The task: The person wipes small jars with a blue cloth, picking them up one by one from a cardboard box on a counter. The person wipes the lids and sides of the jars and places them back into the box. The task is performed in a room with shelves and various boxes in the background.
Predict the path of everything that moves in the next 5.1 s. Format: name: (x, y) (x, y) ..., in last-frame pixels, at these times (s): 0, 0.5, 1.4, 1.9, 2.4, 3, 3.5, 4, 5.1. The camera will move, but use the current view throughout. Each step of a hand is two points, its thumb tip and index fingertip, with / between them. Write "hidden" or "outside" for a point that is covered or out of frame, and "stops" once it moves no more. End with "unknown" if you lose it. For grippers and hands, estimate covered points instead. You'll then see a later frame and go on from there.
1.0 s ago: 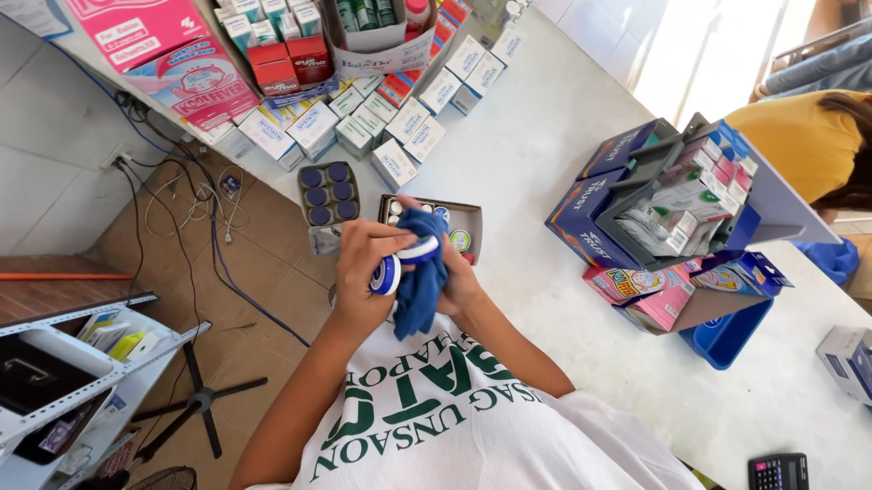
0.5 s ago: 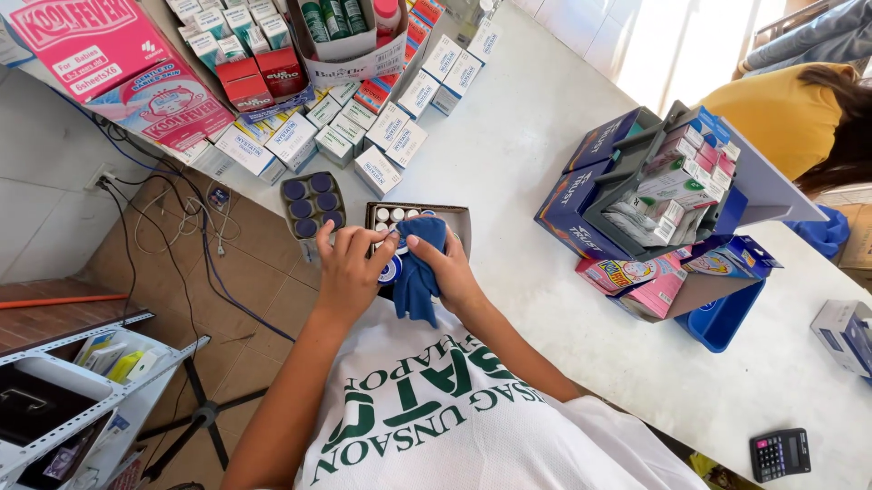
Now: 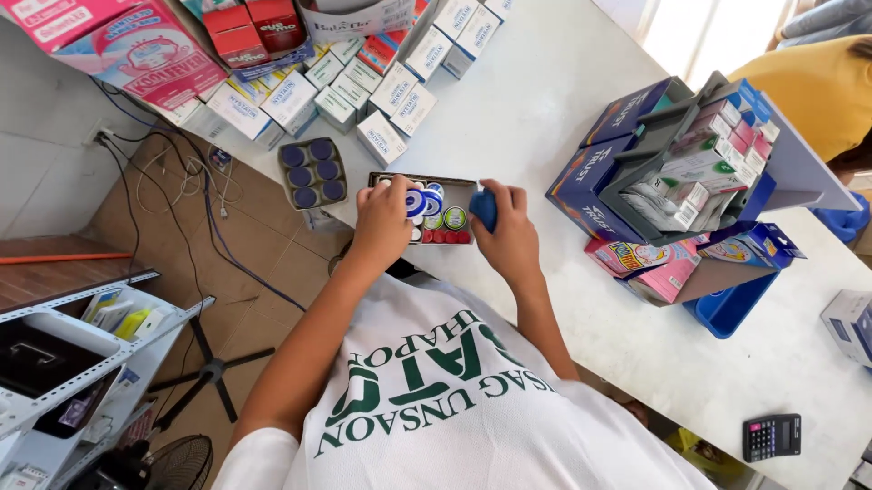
blue cloth: (482, 208) (479, 225) (465, 221) (458, 221) (437, 204) (400, 213) (400, 219) (398, 226) (390, 231)
small white jar with blue lid: hidden hidden hidden (428, 184) (409, 196) (370, 213) (379, 233) (378, 237) (362, 225)
left hand: (402, 220)/(414, 189) (449, 200)/(462, 184) (456, 179)/(457, 187) (457, 181)/(429, 183) (389, 174)/(432, 173) (368, 224)/(374, 203) (378, 238)/(381, 213) (384, 247)/(378, 230) (372, 237)/(363, 213)
right hand: (470, 220)/(482, 181) (477, 245)/(479, 201) (468, 237)/(474, 203) (465, 237)/(467, 205) (414, 224)/(432, 177) (384, 214)/(402, 173) (398, 206)/(399, 180) (395, 209)/(390, 182) (379, 218)/(382, 180)

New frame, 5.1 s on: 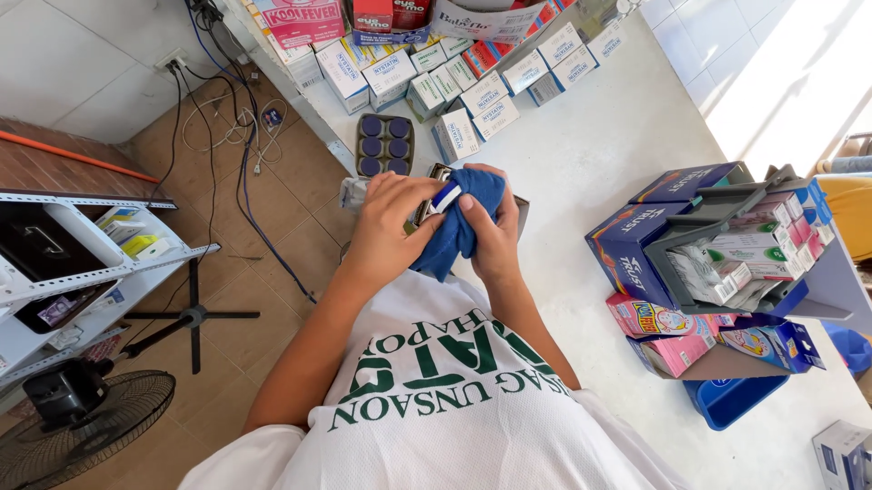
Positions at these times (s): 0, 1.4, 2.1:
blue cloth: (463, 212) (488, 210) (535, 230)
small white jar with blue lid: (444, 197) (458, 202) (502, 199)
left hand: (447, 212)/(452, 185) (451, 198)/(464, 184) (503, 207)/(512, 190)
right hand: (460, 196)/(469, 164) (469, 209)/(503, 183) (526, 241)/(541, 212)

